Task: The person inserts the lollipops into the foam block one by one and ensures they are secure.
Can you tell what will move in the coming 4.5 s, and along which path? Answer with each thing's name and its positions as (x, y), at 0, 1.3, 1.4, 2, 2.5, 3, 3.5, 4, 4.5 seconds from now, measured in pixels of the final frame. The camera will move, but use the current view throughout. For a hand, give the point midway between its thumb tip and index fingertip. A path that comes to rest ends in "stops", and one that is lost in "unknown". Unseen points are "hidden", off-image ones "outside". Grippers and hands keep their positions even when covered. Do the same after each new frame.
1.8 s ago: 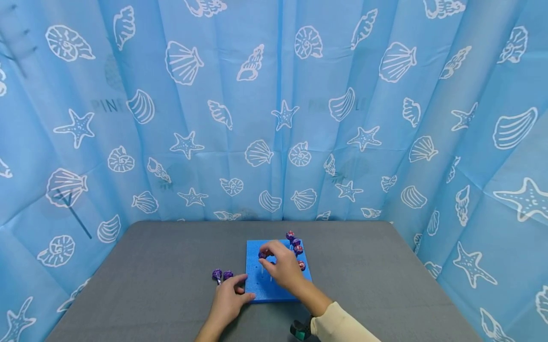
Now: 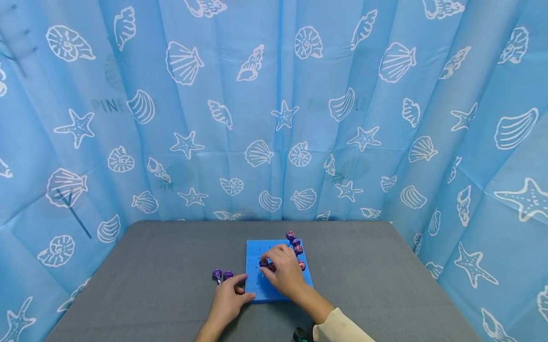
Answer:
purple and red wrapped lollipop: (227, 276) (227, 276) (227, 276) (227, 276) (227, 276) (227, 276) (228, 273) (232, 268) (236, 250)
left hand: (256, 286) (254, 285) (252, 284) (247, 276) (243, 272) (239, 272) (239, 275) (241, 268) (244, 249)
right hand: (266, 264) (316, 267) (315, 269) (313, 275) stops

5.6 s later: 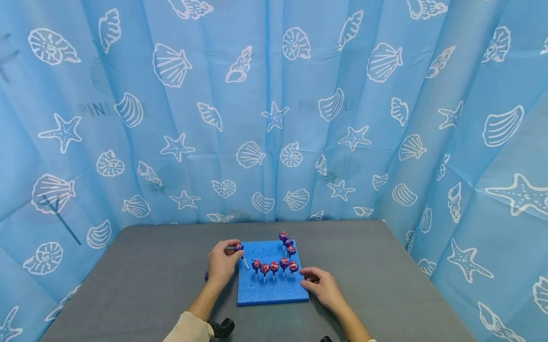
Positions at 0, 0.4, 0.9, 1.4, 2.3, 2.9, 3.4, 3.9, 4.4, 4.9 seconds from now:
purple and red wrapped lollipop: (239, 248) (242, 249) (246, 252) stops
purple and red wrapped lollipop: (206, 276) (206, 276) (206, 276) (206, 276) (206, 276) (206, 276) (206, 276) (206, 276) (208, 271) (211, 267)
left hand: (246, 247) (249, 247) (254, 252) (256, 256) (253, 256) (240, 263) (230, 268) (224, 271) (222, 272) (224, 268)

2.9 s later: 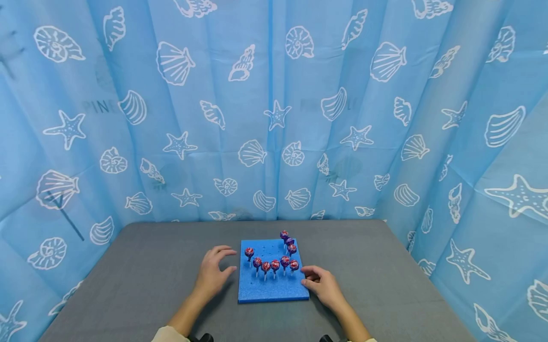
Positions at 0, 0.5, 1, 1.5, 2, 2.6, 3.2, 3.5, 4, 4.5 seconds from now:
purple and red wrapped lollipop: (209, 273) (209, 273) (209, 273) (209, 269) (213, 264) (222, 242) (233, 230) (239, 229) (247, 231) (249, 232)
left hand: (241, 261) (231, 266) (225, 269) (223, 270) (225, 266) (233, 244) (244, 230) (248, 229) (255, 230) (257, 232)

